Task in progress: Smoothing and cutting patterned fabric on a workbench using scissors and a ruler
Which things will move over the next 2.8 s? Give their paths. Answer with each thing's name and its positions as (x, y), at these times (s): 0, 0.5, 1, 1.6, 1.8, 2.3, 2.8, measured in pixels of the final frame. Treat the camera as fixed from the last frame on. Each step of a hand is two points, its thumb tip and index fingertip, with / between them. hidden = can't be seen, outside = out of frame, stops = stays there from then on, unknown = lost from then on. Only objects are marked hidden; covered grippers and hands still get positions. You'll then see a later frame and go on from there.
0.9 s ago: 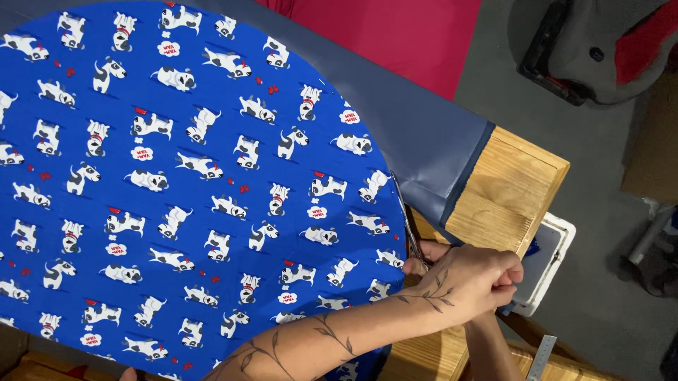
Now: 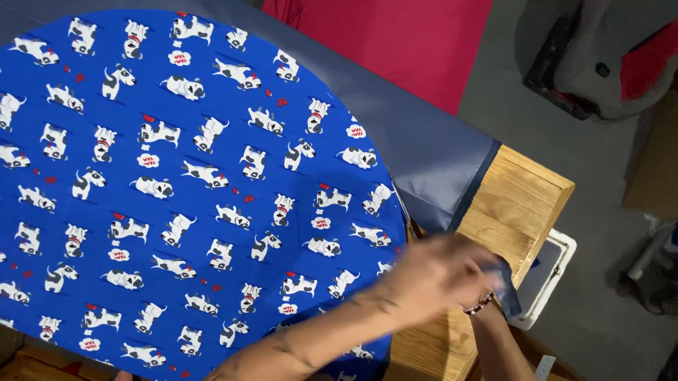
metal scissors: (408, 224) (412, 230) (404, 208) (403, 208) (400, 201) (404, 198) (401, 184)
dark gray-blue fabric: (415, 145) (401, 132) stops
left hand: (486, 275)/(490, 256) (348, 164)/(336, 127) (351, 166)/(334, 123) stops
right hand: (409, 262)/(414, 271) (407, 269)/(417, 278) (395, 241)/(414, 253) (394, 239)/(414, 254) (390, 230)/(412, 248) (391, 221)/(420, 241) (389, 212)/(421, 227)

